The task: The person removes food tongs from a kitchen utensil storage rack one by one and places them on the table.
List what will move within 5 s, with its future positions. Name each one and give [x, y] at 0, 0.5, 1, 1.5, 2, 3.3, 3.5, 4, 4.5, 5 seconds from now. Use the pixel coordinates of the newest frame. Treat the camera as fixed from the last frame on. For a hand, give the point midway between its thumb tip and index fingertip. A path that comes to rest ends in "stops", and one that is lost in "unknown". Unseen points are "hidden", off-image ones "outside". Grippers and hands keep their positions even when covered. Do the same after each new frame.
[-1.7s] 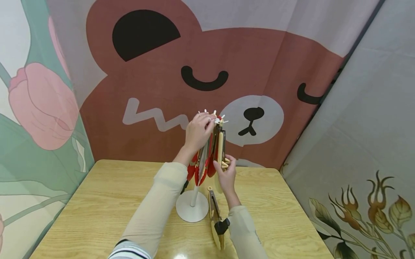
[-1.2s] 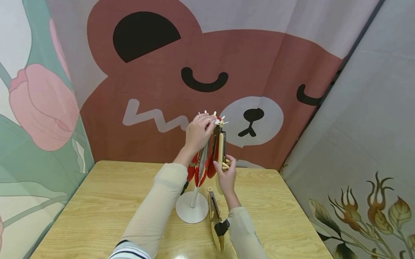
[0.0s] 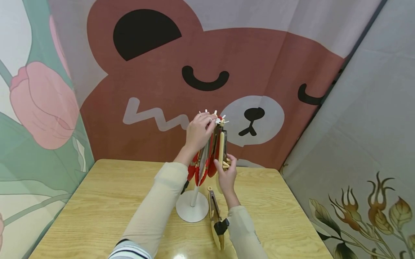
beige silicone-tipped tongs: [222, 159] [222, 158] [223, 158] [224, 158] [227, 157] [228, 165] [228, 167] [230, 172] [231, 177] [233, 182]
right hand: [222, 158] [223, 157] [224, 157] [225, 157] [227, 158] [229, 165] [229, 167] [231, 172] [233, 177] [234, 182]

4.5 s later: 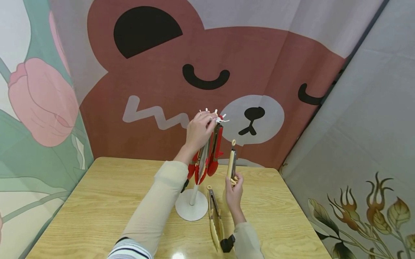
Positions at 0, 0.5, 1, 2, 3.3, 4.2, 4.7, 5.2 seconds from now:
beige silicone-tipped tongs: [231, 176] [232, 181] [233, 185] [233, 195] [230, 204] [228, 209] stops
right hand: [232, 176] [233, 181] [233, 185] [233, 194] [232, 203] [228, 210] stops

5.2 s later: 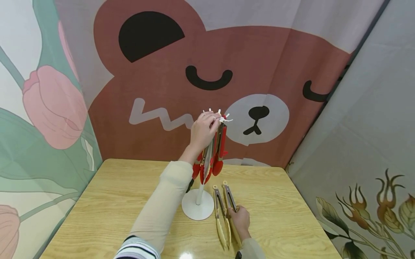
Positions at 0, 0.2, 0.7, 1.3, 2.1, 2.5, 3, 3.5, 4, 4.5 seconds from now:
left hand: [221, 121] [222, 120] [222, 119] [222, 118] [221, 121] [221, 119] [221, 118] [219, 118] [219, 114] [214, 112]
right hand: [234, 212] [234, 212] [233, 212] [233, 212] [235, 206] [237, 205] stops

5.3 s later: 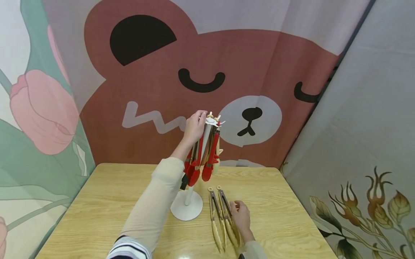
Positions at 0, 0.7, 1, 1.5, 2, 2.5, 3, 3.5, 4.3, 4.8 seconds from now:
right hand: [234, 203] [233, 200] [232, 201] [233, 200] [232, 199] [231, 195] [230, 187] [230, 180] [225, 165] [220, 158]

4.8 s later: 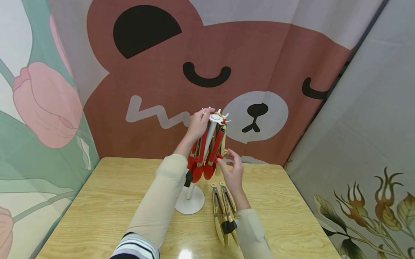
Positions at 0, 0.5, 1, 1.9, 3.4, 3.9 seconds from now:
red silicone-tipped tongs: [215, 153] [215, 153] [215, 153] [215, 152] [220, 156] [221, 159]
right hand: [225, 155] [222, 151] [221, 147] [218, 142] [223, 144] [223, 145]

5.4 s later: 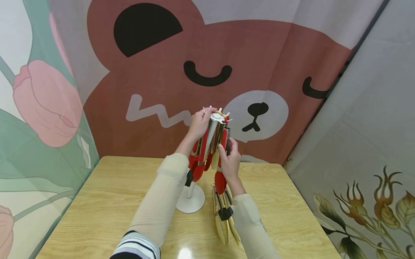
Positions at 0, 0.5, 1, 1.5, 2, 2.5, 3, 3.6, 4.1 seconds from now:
red silicone-tipped tongs: [222, 158] [225, 156] [228, 157] [232, 160] [233, 166] [235, 170] [238, 175] [241, 179] [244, 183]
right hand: [225, 142] [227, 141] [231, 142] [235, 146] [236, 152] [238, 157] [240, 161] [241, 166] [244, 169]

